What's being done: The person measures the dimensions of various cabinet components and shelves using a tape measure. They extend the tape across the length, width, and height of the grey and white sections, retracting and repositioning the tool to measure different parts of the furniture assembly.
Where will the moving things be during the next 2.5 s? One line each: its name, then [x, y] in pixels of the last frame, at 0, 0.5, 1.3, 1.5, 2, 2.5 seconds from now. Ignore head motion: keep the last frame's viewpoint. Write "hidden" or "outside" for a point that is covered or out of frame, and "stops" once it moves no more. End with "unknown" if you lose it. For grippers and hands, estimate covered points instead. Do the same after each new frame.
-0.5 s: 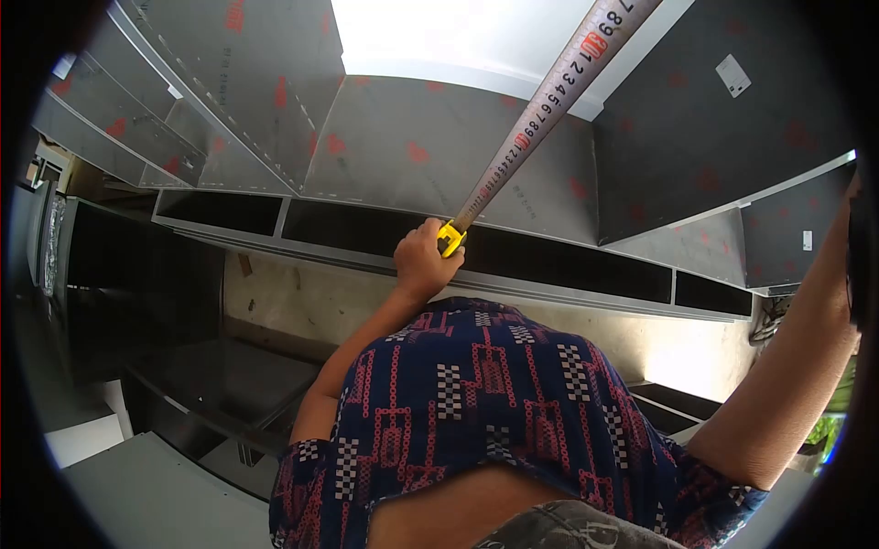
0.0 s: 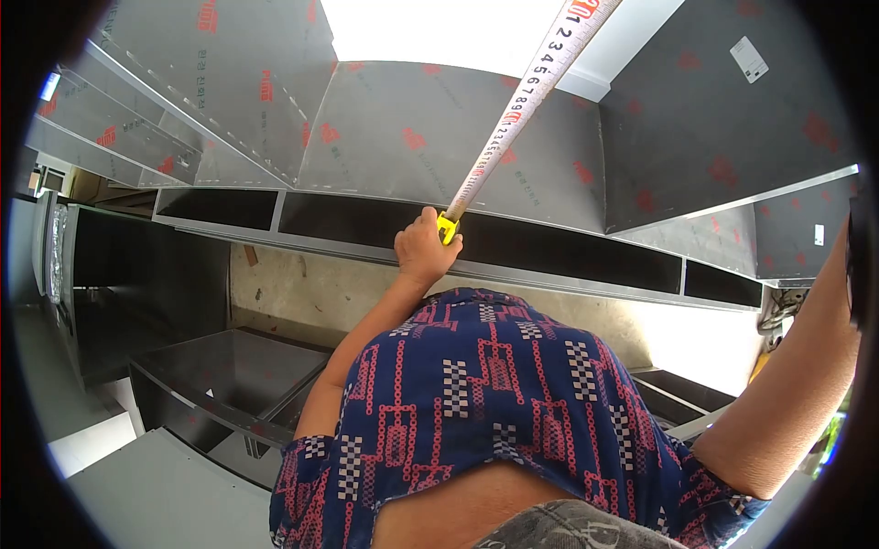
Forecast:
yellow tape measure: [446, 228] [445, 220] [447, 220] [465, 218] [526, 270] [534, 277]

